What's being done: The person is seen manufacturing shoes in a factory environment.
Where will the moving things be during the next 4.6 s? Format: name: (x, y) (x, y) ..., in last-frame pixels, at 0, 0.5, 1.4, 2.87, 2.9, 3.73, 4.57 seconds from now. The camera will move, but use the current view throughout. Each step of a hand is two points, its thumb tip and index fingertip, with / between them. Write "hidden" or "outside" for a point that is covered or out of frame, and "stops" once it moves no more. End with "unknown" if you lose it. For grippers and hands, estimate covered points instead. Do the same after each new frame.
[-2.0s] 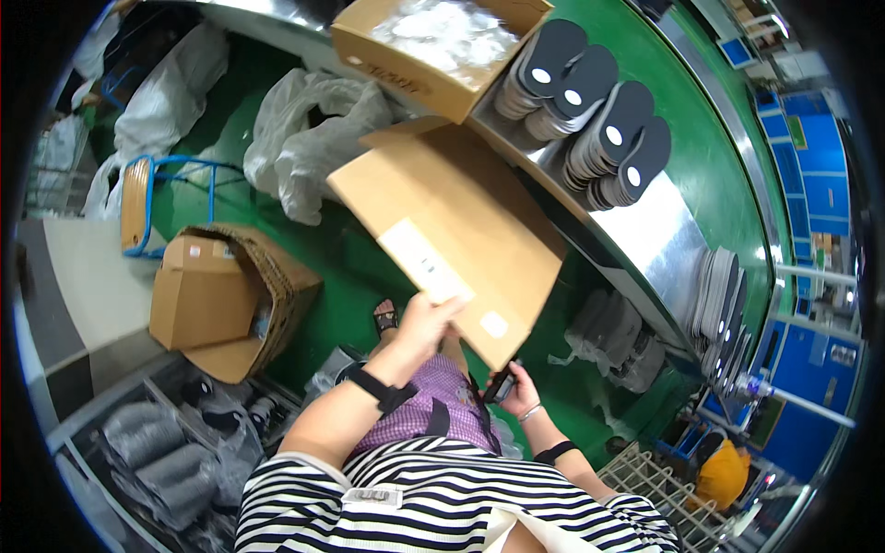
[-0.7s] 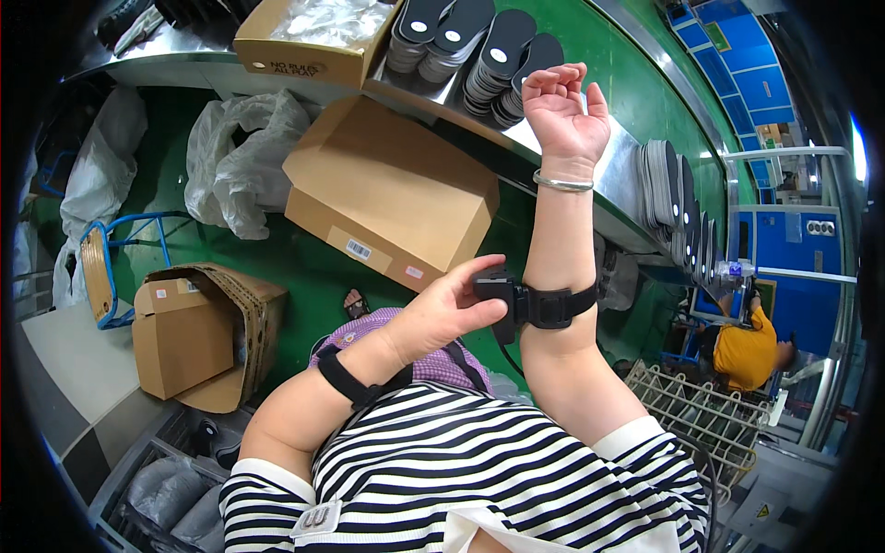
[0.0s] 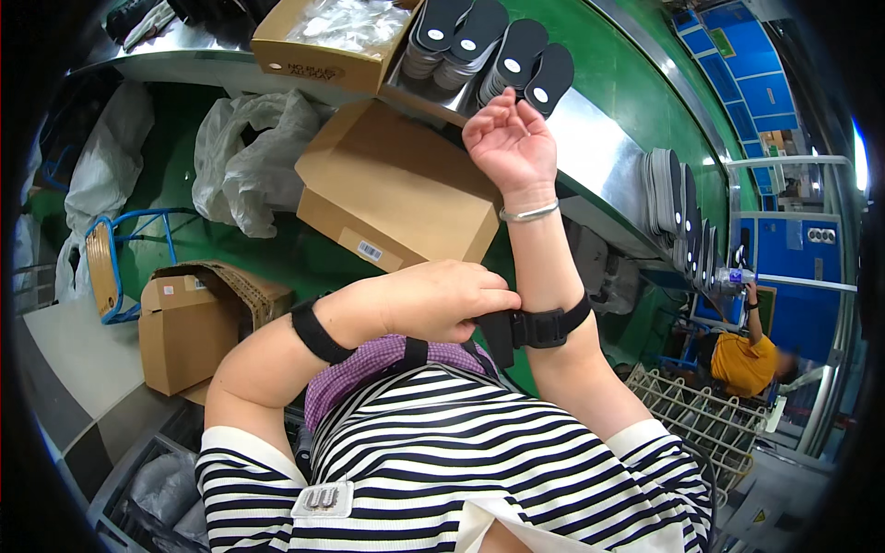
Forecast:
brown cardboard shoebox with barcode label: (397, 187) (397, 187) (397, 187) (409, 182) (418, 178) (400, 173) (401, 166)
left hand: (472, 328)/(516, 302) (463, 357)/(500, 339) (441, 355)/(462, 352) (404, 190)/(410, 191) (415, 177)/(422, 179) (422, 155)/(428, 153) (424, 187)/(430, 179)
right hand: (522, 105)/(513, 93) (470, 141)/(463, 130) (466, 185)/(464, 174) (447, 246)/(433, 251) (446, 240)/(433, 245) (412, 299)/(402, 260) (418, 297)/(383, 278)

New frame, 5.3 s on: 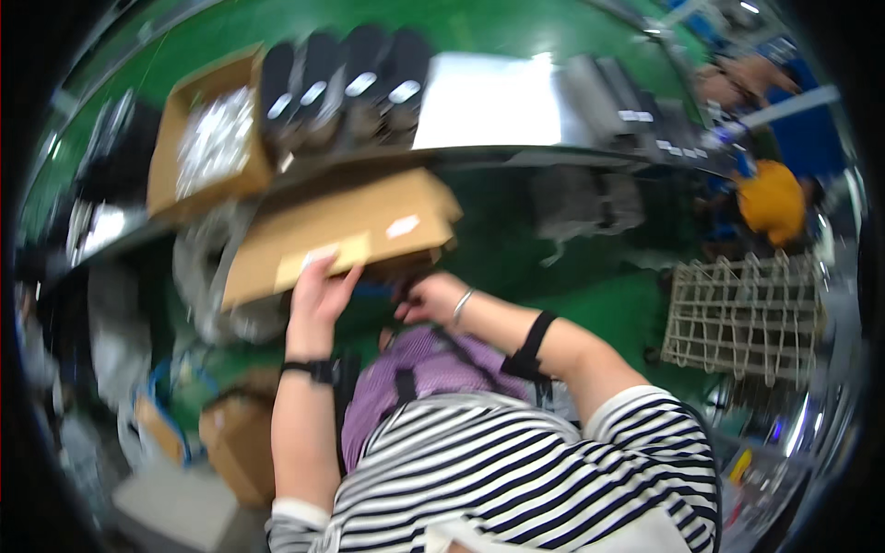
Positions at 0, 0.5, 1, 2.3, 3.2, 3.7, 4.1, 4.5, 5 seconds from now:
brown cardboard shoebox with barcode label: (343, 232) (345, 244) (337, 242) (285, 480) (304, 477) (282, 459) (300, 449) (287, 455) (285, 435)
left hand: (332, 254)/(334, 241) (370, 293)/(371, 285) (308, 287)/(305, 318) (333, 490)/(331, 474) (322, 482)/(330, 465) (295, 476)/(299, 467) (305, 466)/(312, 453) (306, 487)/(312, 486) (254, 439)/(243, 438)
right hand: (411, 311)/(400, 308) (462, 247)/(450, 244) (401, 233)/(428, 228) (296, 383)/(281, 353) (293, 422)/(303, 415) (277, 408)/(287, 407) (293, 405)/(303, 404) (279, 410)/(282, 402) (445, 306)/(446, 302)

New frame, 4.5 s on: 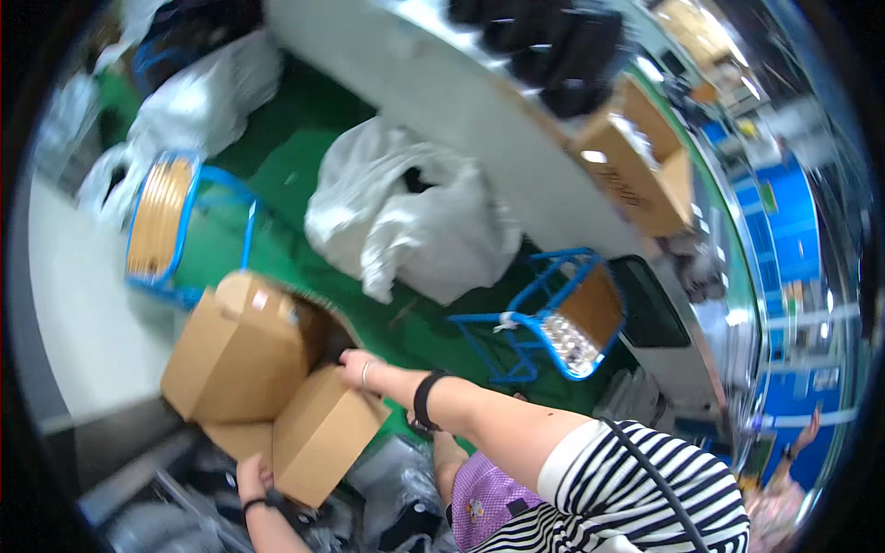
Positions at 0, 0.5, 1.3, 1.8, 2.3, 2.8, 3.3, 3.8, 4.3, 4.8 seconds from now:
left hand: (256, 454)/(262, 457) (355, 403)/(330, 384) (726, 379)/(720, 375) (718, 337)/(713, 329) (741, 302)/(736, 291) (776, 355)/(775, 344) (774, 407)/(775, 400) (755, 449)/(755, 444) (747, 433)/(752, 411) (734, 436)/(739, 425)
right hand: (340, 372)/(345, 366) (586, 427)/(580, 423) (811, 451)/(819, 441) (818, 420)/(824, 403) (780, 473)/(780, 469) (732, 490)/(730, 489) (723, 491)/(720, 491) (732, 480)/(729, 480) (748, 455)/(746, 455) (753, 426)/(751, 425)

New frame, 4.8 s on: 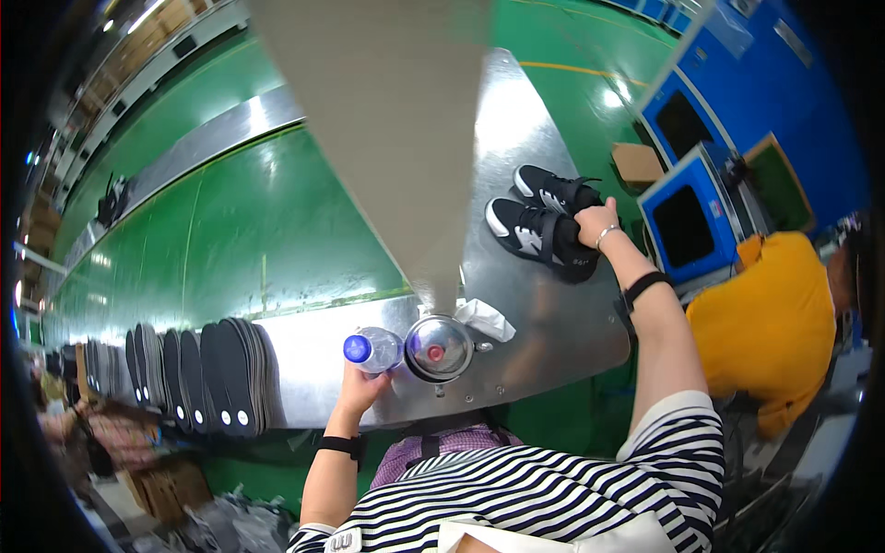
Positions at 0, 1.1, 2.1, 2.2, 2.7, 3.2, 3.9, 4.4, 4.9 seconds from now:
pair of black and white sneakers: (542, 217) (336, 217) stops
stack of black insoles: (137, 364) (137, 364) (137, 364) (137, 364) (137, 364) (156, 368) (145, 371) stops
right hand: (584, 229)/(581, 227) (585, 221)/(580, 212) (194, 445)/(194, 436) (185, 427)/(184, 416) (157, 381)/(158, 353) (166, 394)/(172, 369) (251, 384)/(275, 379) (163, 363)/(170, 342) (118, 338)/(122, 324)

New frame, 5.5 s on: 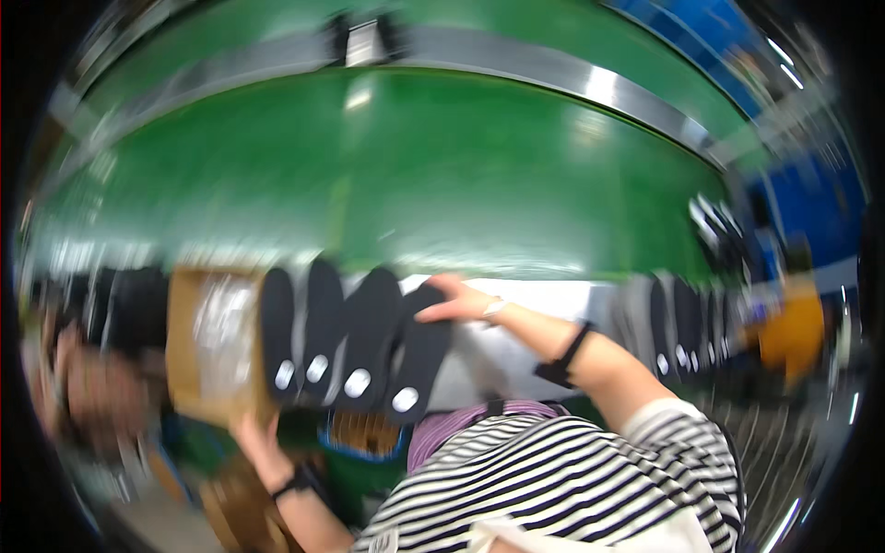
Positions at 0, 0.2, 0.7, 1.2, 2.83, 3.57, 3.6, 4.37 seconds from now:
stainless steel mug: (751, 309) (751, 309) (751, 309) (751, 309) (751, 309) (750, 300) (749, 300) (773, 326)
steel mug lid with red knob: hidden hidden hidden hidden (768, 303) (738, 308) (738, 308) (759, 316)
metal spoon: hidden hidden hidden hidden (765, 304) (766, 304) (765, 304) (793, 337)
left hand: (252, 402)/(248, 391) (239, 394)/(245, 384) (373, 344)/(368, 303) (698, 392)/(697, 372) (744, 299)/(739, 281) (740, 312)/(737, 316) (738, 311)/(736, 316) (760, 334)/(754, 340)
right hand: (422, 318)/(426, 284) (403, 314)/(411, 279) (616, 371)/(604, 359) (778, 482)/(790, 478) (771, 308)/(770, 306) (736, 318)/(736, 314) (736, 318)/(736, 313) (771, 342)/(775, 333)

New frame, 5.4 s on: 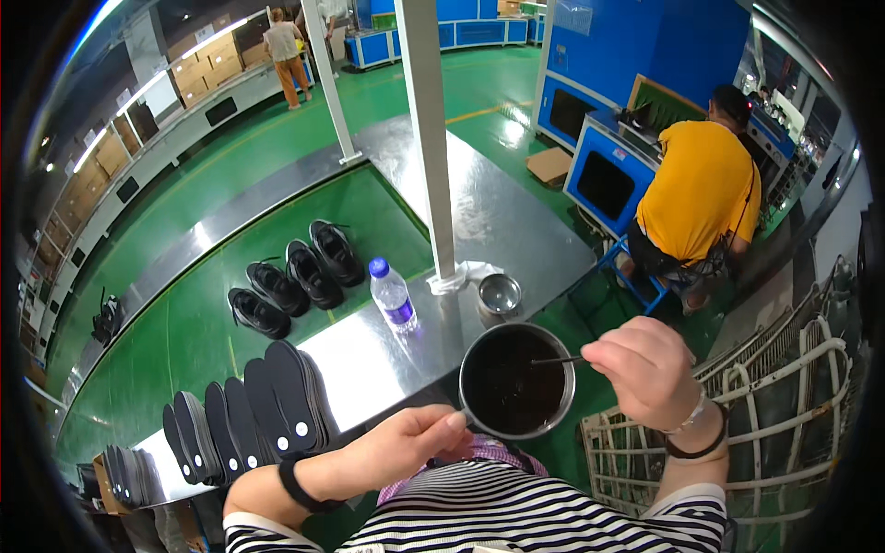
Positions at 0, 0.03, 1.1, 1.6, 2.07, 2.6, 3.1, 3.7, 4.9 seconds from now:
stainless steel mug: (517, 380) (517, 382) (523, 499) (502, 492) (473, 487) (457, 471) (460, 457) (476, 435) (480, 431)
metal spoon: (557, 361) (562, 362) (718, 413) (707, 433) (698, 447) (688, 454) (681, 452) (684, 437) (623, 429)
left hand: (458, 415)/(478, 436) (455, 419)/(474, 441) outside outside outside outside outside outside (327, 549)/(351, 520)

